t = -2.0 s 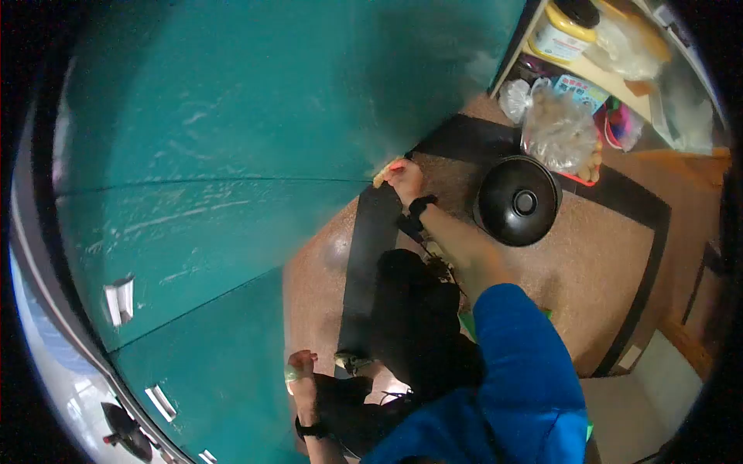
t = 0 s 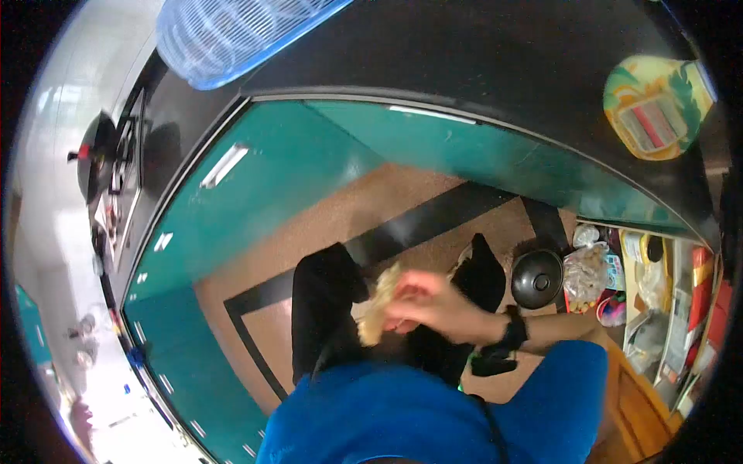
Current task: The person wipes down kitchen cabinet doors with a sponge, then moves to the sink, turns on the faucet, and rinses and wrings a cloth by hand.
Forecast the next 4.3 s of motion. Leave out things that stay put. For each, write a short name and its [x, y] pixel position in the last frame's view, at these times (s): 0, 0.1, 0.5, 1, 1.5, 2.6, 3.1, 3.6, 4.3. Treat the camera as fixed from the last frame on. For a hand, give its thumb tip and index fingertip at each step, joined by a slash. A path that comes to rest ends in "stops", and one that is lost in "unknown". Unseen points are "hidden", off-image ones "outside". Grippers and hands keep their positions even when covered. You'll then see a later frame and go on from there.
yellow scrubbing sponge: [378, 306] [412, 286] [374, 229] [540, 145] [475, 179] [451, 167] [440, 170] [414, 122] [411, 162]
right hand: [387, 307]/[387, 300] [419, 284]/[416, 280] [384, 234]/[383, 223] [556, 157]/[564, 151] [483, 179]/[486, 179] [454, 166]/[454, 163] [441, 165]/[442, 163] [412, 132]/[413, 121] [411, 166]/[414, 161]

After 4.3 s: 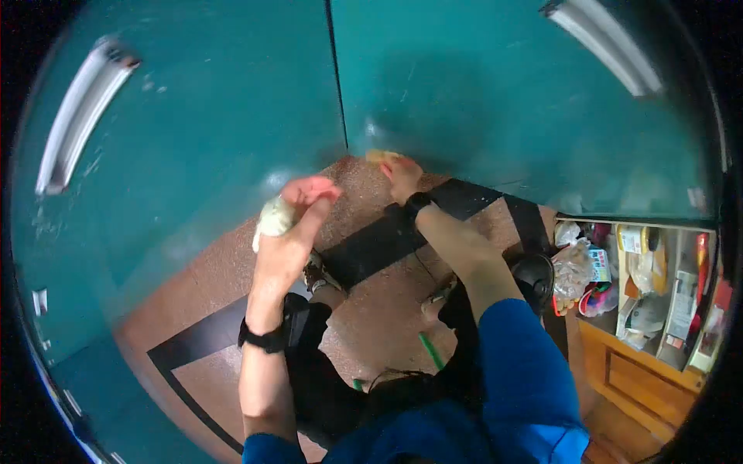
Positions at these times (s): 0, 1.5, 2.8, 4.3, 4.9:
yellow scrubbing sponge: [385, 158] [331, 78] [226, 166] [66, 220] [229, 213]
left hand: [323, 195]/[328, 182] [277, 195]/[282, 182] [209, 258]/[209, 243] [135, 301]/[133, 289] [147, 293]/[145, 284]
right hand: [385, 164]/[390, 157] [335, 75]/[332, 66] [226, 164]/[231, 157] [63, 224]/[69, 205] [227, 211]/[231, 207]

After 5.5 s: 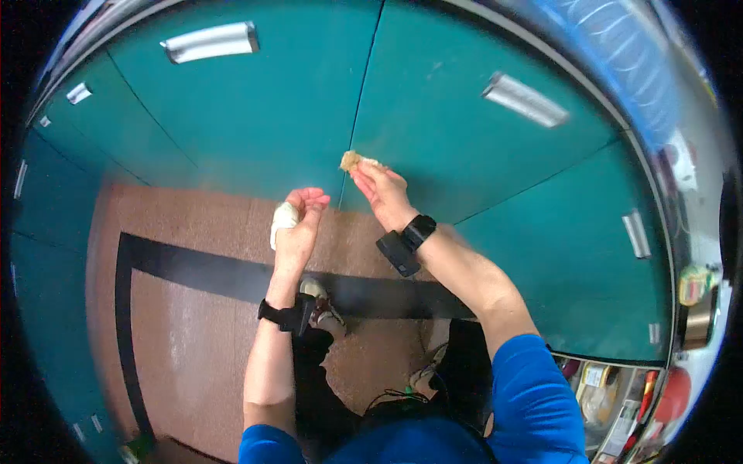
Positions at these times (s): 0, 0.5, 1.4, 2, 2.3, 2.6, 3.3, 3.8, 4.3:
yellow scrubbing sponge: [355, 161] [445, 48] [583, 143] [534, 102] [577, 135] [559, 141] [514, 124] [577, 141] [539, 110]
left hand: [316, 199]/[319, 189] [303, 205]/[305, 193] [314, 201]/[317, 190] [369, 197]/[369, 187] [368, 199]/[370, 189] [350, 199]/[354, 189] [368, 197]/[371, 182] [371, 197]/[375, 182] [372, 200]/[376, 188]
right hand: [366, 159]/[364, 155] [455, 52]/[450, 43] [590, 140]/[589, 139] [545, 104]/[545, 107] [584, 135]/[583, 134] [558, 144]/[559, 135] [525, 119]/[524, 117] [584, 139]/[586, 138] [543, 112]/[545, 108]

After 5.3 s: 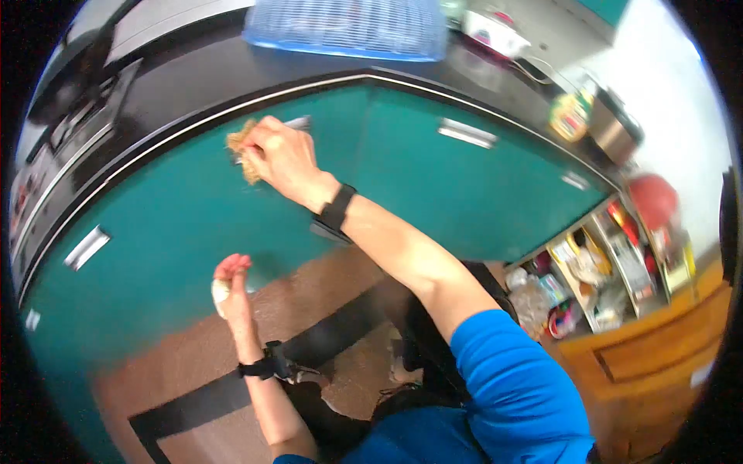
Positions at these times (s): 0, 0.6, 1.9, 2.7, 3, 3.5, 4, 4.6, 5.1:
yellow scrubbing sponge: [243, 151] [500, 145] [487, 153] [446, 142] [498, 159] [595, 191] [588, 187] [583, 181] [591, 197]
left hand: [238, 264]/[236, 254] [265, 251]/[263, 243] [254, 255]/[253, 248] [276, 251]/[276, 243] [324, 236]/[323, 227] [496, 225]/[493, 216] [494, 227]/[491, 221] [523, 223]/[519, 217] [521, 229]/[517, 223]
right hand: [249, 147]/[251, 143] [507, 140]/[509, 138] [489, 149]/[488, 146] [457, 135]/[456, 133] [502, 153]/[502, 150] [601, 189]/[602, 190] [594, 184]/[594, 186] [585, 179]/[586, 181] [594, 194]/[594, 192]

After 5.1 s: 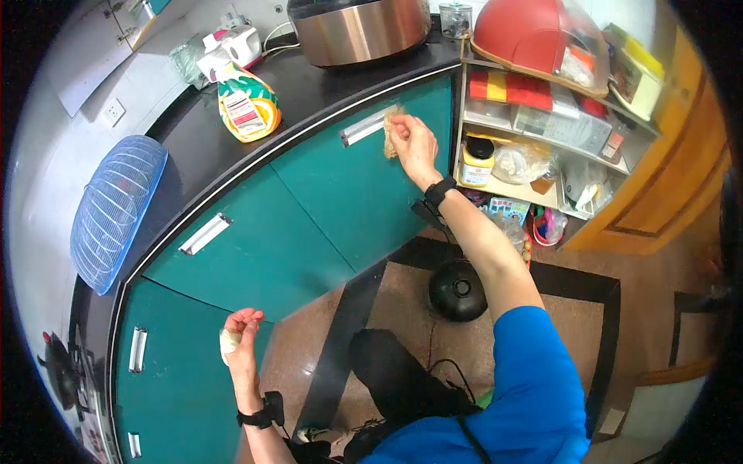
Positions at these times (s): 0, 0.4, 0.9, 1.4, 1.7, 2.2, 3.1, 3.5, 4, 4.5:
yellow scrubbing sponge: [392, 131] [350, 152] [348, 153] [348, 155] [409, 127] [355, 170] [361, 151] [369, 179] [344, 197] [287, 252]
left hand: [252, 317]/[251, 308] [250, 316]/[249, 308] [257, 317]/[256, 308] [260, 311]/[259, 304] [257, 308]/[256, 299] [286, 291]/[284, 282] [251, 326]/[248, 315] [239, 330]/[237, 321] [245, 332]/[244, 325] [228, 382]/[225, 376]
right hand: [394, 124]/[394, 120] [360, 135]/[363, 131] [352, 137]/[355, 138] [354, 138]/[357, 139] [415, 116]/[416, 116] [361, 161]/[363, 162] [365, 139]/[367, 136] [369, 169]/[372, 167] [343, 192]/[344, 192] [283, 243]/[283, 239]

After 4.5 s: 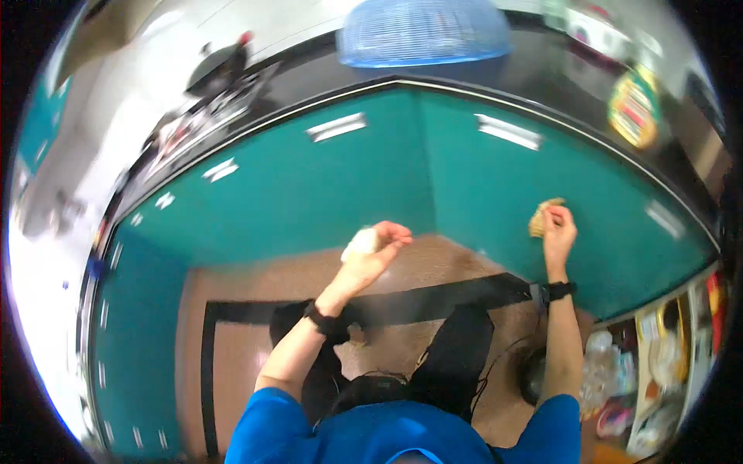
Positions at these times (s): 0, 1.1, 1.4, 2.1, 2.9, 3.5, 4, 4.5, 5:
yellow scrubbing sponge: [542, 217] [374, 190] [360, 232] [269, 148] [348, 241] [273, 134] [357, 233] [336, 208] [321, 170]
left hand: [402, 240]/[407, 233] [299, 253]/[300, 249] [292, 250]/[293, 246] [266, 257]/[269, 253] [270, 261]/[272, 258] [272, 254]/[274, 252] [275, 258]/[277, 255] [282, 248]/[283, 245] [282, 247]/[285, 243]
right hand: [548, 209]/[550, 206] [373, 190]/[374, 191] [355, 232]/[357, 231] [270, 150]/[273, 148] [344, 241]/[346, 240] [274, 135]/[275, 133] [354, 233]/[355, 232] [339, 205]/[337, 202] [322, 171]/[322, 169]

